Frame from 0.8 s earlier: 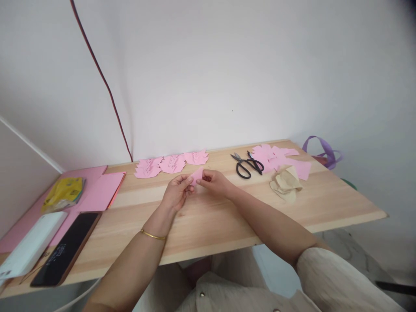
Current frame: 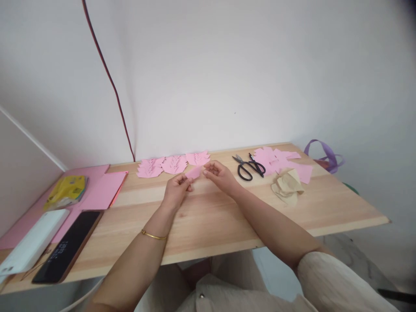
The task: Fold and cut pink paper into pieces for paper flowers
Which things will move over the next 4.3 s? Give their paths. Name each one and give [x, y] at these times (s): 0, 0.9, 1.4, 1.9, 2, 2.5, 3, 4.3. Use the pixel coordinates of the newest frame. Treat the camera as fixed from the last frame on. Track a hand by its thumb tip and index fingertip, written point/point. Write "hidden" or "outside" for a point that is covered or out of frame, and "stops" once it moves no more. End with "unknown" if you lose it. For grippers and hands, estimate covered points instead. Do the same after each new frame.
folded pink paper piece: [194, 173] [201, 178] [197, 174] [193, 178] stops
left hand: [193, 179]/[191, 183] [195, 181]/[198, 179] [195, 179]/[192, 170] [198, 184]/[196, 177] [198, 183]/[194, 177] [199, 182]/[197, 178] [194, 179]/[193, 175] [195, 182]/[190, 177]
right hand: [205, 172]/[206, 170] [210, 181]/[197, 176] [201, 180]/[200, 186] [203, 177]/[200, 179] [203, 176]/[201, 176] [198, 181]/[199, 178] [201, 181]/[199, 183] [198, 186]/[195, 185]

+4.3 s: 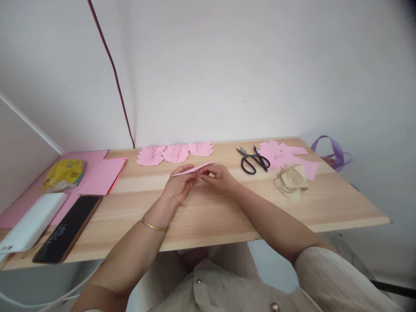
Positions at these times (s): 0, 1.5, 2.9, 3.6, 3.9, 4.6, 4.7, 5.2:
left hand: [197, 173]/[192, 167] [197, 177]/[194, 175] [201, 172]/[201, 173] [201, 172]/[201, 175] [204, 176]/[202, 172] [206, 176]/[204, 175] [206, 177]/[204, 176] [208, 181]/[207, 181]
right hand: [200, 176]/[197, 176] [203, 175]/[200, 171] [203, 172]/[204, 174] [205, 174]/[204, 176] [205, 172]/[206, 174] [204, 170]/[205, 172] stops

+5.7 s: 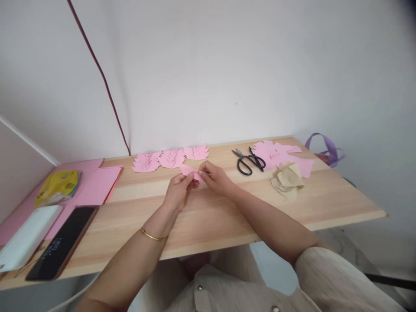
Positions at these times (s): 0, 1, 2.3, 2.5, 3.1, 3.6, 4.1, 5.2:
folded pink paper piece: [190, 172] [201, 191] [201, 191] [204, 189] [207, 187] [206, 188] [202, 190] [199, 192]
left hand: [195, 174]/[195, 176] [196, 188]/[200, 191] [197, 190]/[200, 192] [198, 191]/[199, 193] [198, 191]/[199, 193] [197, 191]/[199, 191] [194, 191]/[200, 191] [191, 193]/[198, 188]
right hand: [201, 173]/[202, 175] [203, 186]/[202, 187] [205, 191]/[206, 193] [212, 191]/[213, 191] [217, 186]/[218, 186] [216, 186]/[216, 186] [210, 189]/[206, 188] [208, 191]/[202, 190]

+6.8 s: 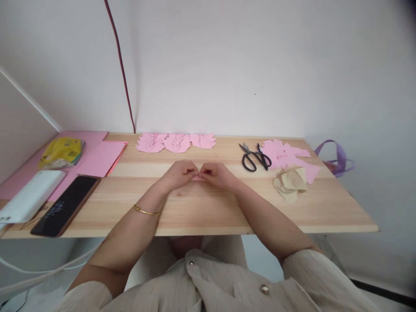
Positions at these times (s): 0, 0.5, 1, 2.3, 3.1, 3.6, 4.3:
folded pink paper piece: [198, 177] [198, 163] [199, 162] [202, 161] [197, 163] [198, 158] [199, 159]
left hand: [198, 173]/[196, 178] [198, 165]/[197, 165] [200, 164]/[194, 170] [195, 157]/[199, 167] [200, 164]/[198, 164] [197, 162]/[194, 162] [200, 163]/[199, 162]
right hand: [201, 175]/[203, 179] [205, 164]/[208, 168] [203, 166]/[205, 169] [206, 161]/[208, 166] [203, 166]/[205, 168] [206, 166]/[208, 165] [203, 164]/[201, 165]

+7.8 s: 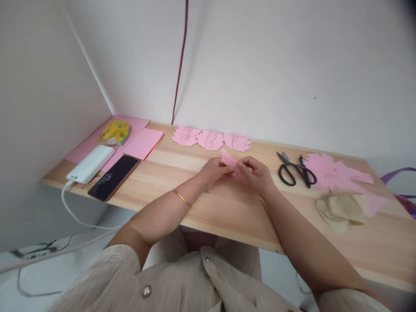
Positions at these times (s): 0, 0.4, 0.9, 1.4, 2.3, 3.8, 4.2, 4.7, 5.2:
folded pink paper piece: [230, 162] [228, 159] [228, 159] [227, 159] [229, 160] [228, 160] [228, 166] [231, 169] [225, 182]
left hand: [236, 169]/[235, 167] [235, 164]/[234, 161] [236, 166]/[235, 162] [236, 164]/[236, 161] [237, 166]/[236, 164] [235, 166]/[233, 165] [235, 165]/[232, 164] [233, 163]/[229, 162] [226, 174]/[230, 177]
right hand: [238, 164]/[238, 166] [240, 163]/[240, 164] [239, 164]/[237, 164] [237, 166]/[234, 164] [239, 166]/[238, 166] [239, 165]/[238, 169] [237, 168]/[237, 172] [239, 171]/[238, 174] [233, 180]/[233, 180]

